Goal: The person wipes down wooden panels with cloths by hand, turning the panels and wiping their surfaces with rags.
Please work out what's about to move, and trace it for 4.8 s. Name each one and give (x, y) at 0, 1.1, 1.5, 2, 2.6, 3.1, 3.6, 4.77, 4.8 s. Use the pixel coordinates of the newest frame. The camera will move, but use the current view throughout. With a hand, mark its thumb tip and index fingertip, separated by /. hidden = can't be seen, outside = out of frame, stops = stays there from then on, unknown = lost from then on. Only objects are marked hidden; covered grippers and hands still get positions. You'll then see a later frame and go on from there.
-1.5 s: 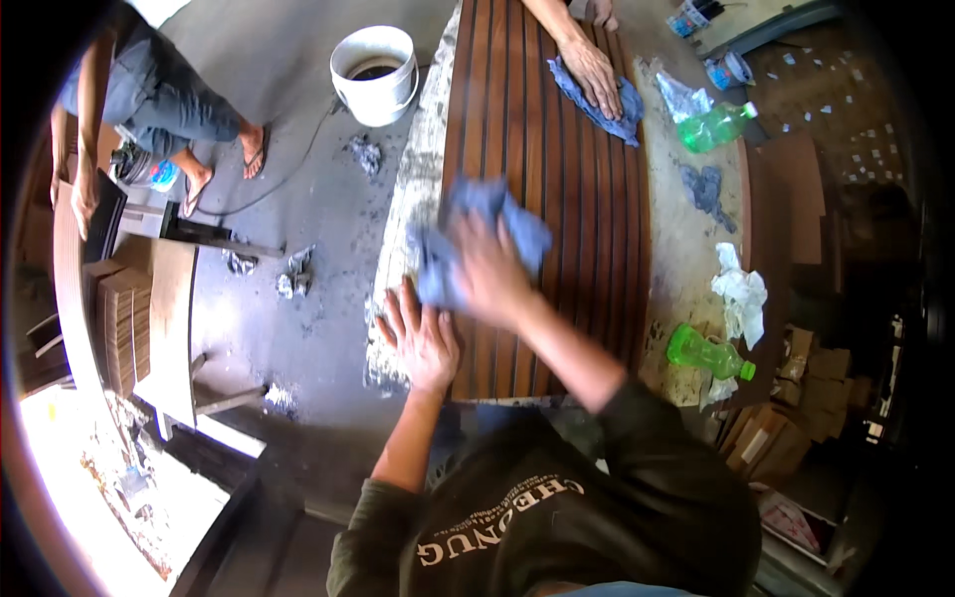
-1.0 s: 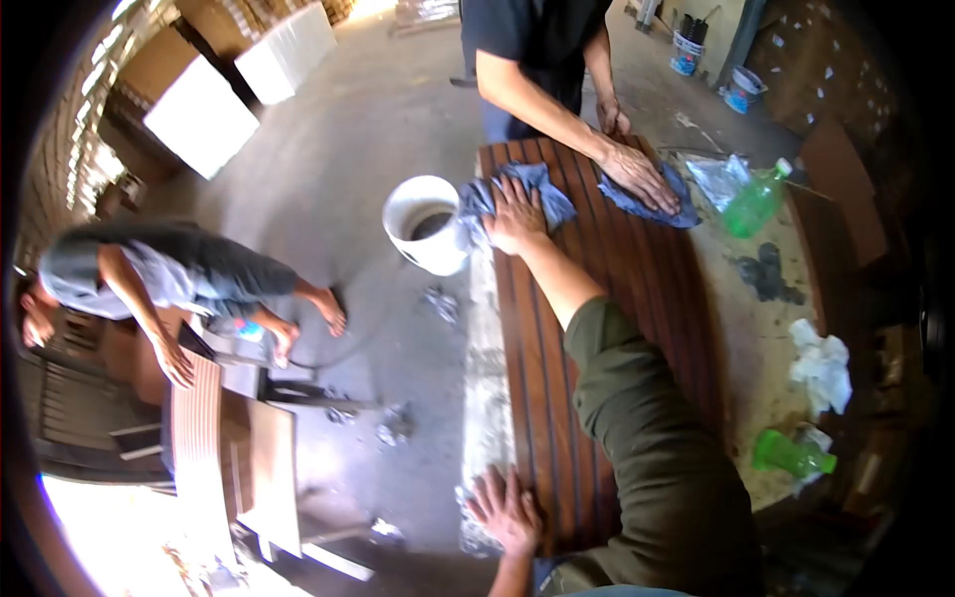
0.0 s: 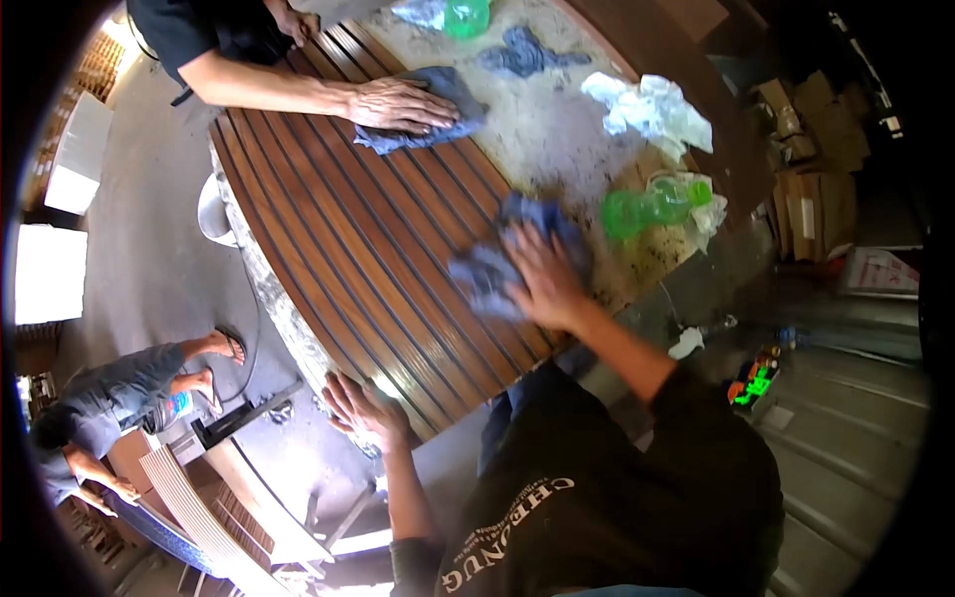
blue-grey wiping rag: (516, 257) (534, 277) (531, 278) (425, 339) (405, 353) (424, 322) (401, 284) (408, 353) (401, 346)
right hand: (512, 280)/(516, 236) (528, 308)/(518, 272) (546, 280)/(528, 275) (422, 384)/(426, 365) (401, 382)/(409, 370) (422, 369)/(396, 345) (386, 316)/(391, 312) (411, 379)/(408, 379) (398, 365)/(395, 365)

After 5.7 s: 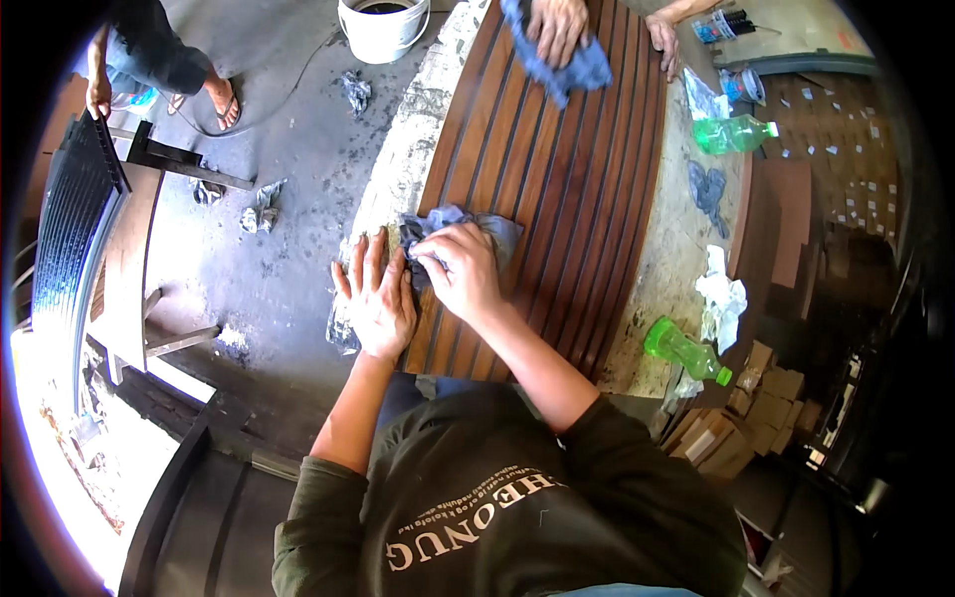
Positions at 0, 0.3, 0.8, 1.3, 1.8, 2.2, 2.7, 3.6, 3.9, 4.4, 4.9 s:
blue-grey wiping rag: (452, 242) (502, 100) (472, 197) (452, 292) (465, 256) (485, 126) (495, 48) (505, 241) (494, 278) (493, 332) (531, 289)
left hand: (400, 273)/(400, 246) (414, 268)/(412, 239) (430, 346)/(400, 305) (433, 349)/(403, 304) (416, 329)/(397, 298) (430, 275)/(410, 235) (427, 286)/(409, 247) (429, 280)/(405, 241) stops
right hand: (425, 233)/(426, 239) (473, 109)/(473, 109) (456, 203)/(459, 197) (429, 286)/(430, 284) (439, 274)/(440, 256) (469, 146)/(483, 122) (486, 60)/(496, 42) (494, 257)/(504, 246) (486, 278)/(491, 263) (494, 332)/(501, 325) (527, 300)/(539, 287)

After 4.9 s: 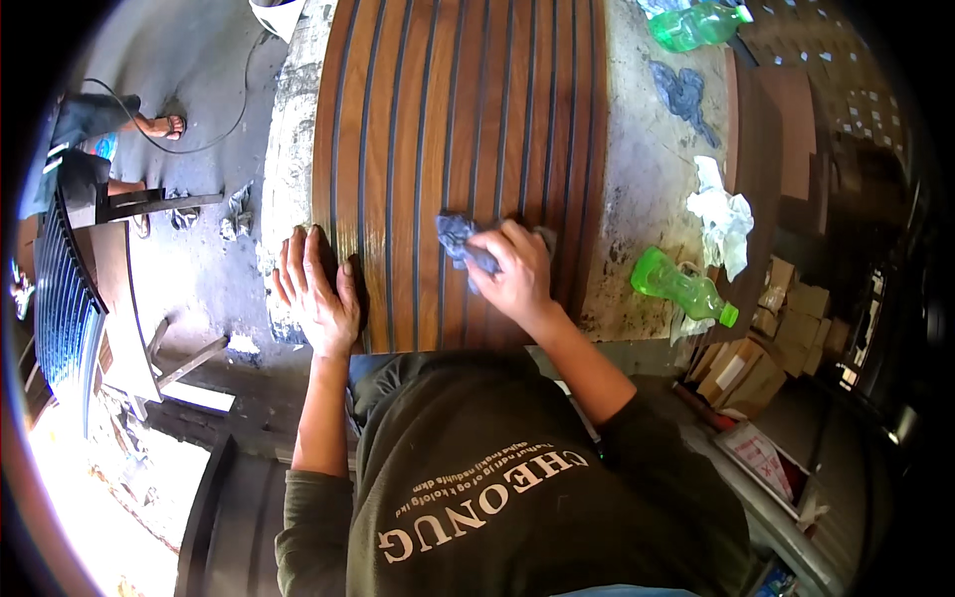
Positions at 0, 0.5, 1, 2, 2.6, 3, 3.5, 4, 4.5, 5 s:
blue-grey wiping rag: (469, 242) (439, 271) (460, 298) (522, 251) (565, 231) (548, 244) (560, 166) (560, 248) (516, 272) (541, 205)
left hand: (344, 260)/(310, 228) (344, 261)/(311, 230) (342, 261)/(308, 228) (345, 265)/(302, 232) (345, 266)/(305, 232) (341, 266)/(301, 232) (343, 202)/(308, 167) (342, 238)/(307, 197) (342, 237)/(300, 199) (353, 256)/(309, 216)
right hand: (468, 254)/(476, 237) (439, 278)/(443, 264) (472, 305)/(477, 288) (515, 253)/(529, 236) (560, 235)/(574, 221) (547, 247)/(560, 231) (548, 178)/(561, 165) (551, 258)/(567, 247) (511, 285)/(522, 271) (534, 212)/(531, 202)

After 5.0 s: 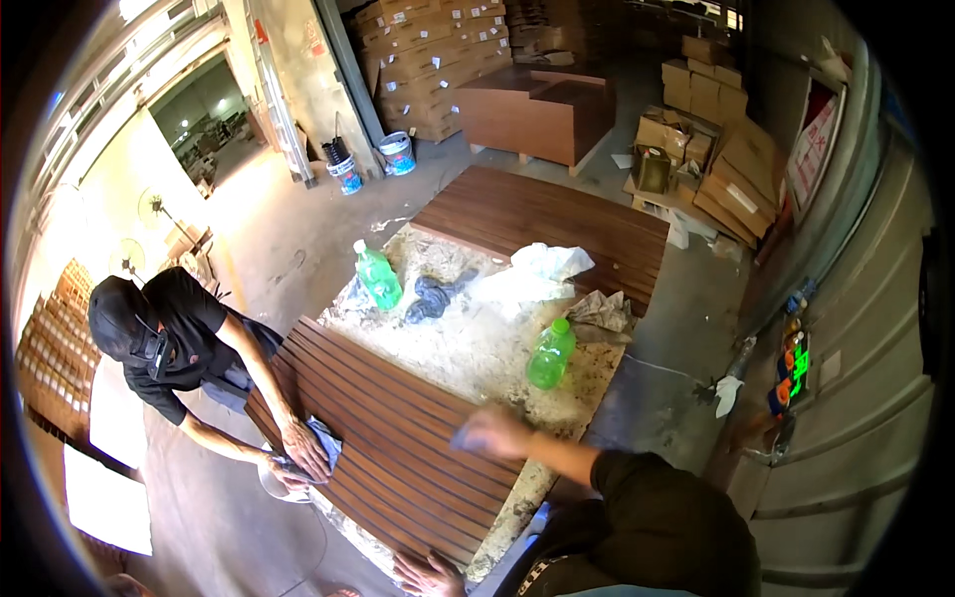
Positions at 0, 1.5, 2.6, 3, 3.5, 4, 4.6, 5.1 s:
blue-grey wiping rag: (472, 437) (450, 549) (445, 517) (474, 525) (470, 541) (466, 545) (416, 535) (328, 475)
left hand: (432, 551)/(398, 555) (413, 549)/(390, 554) (412, 551)/(391, 555) (419, 548)/(396, 552) (414, 551)/(399, 551) (419, 540)/(390, 555) (430, 534)/(394, 550) (435, 540)/(408, 554)
right hand: (475, 443)/(466, 444) (459, 556)/(420, 546) (445, 533)/(423, 525) (481, 527)/(451, 518) (472, 541)/(450, 532) (456, 545)/(439, 540) (422, 538)/(407, 531) (326, 468)/(317, 457)

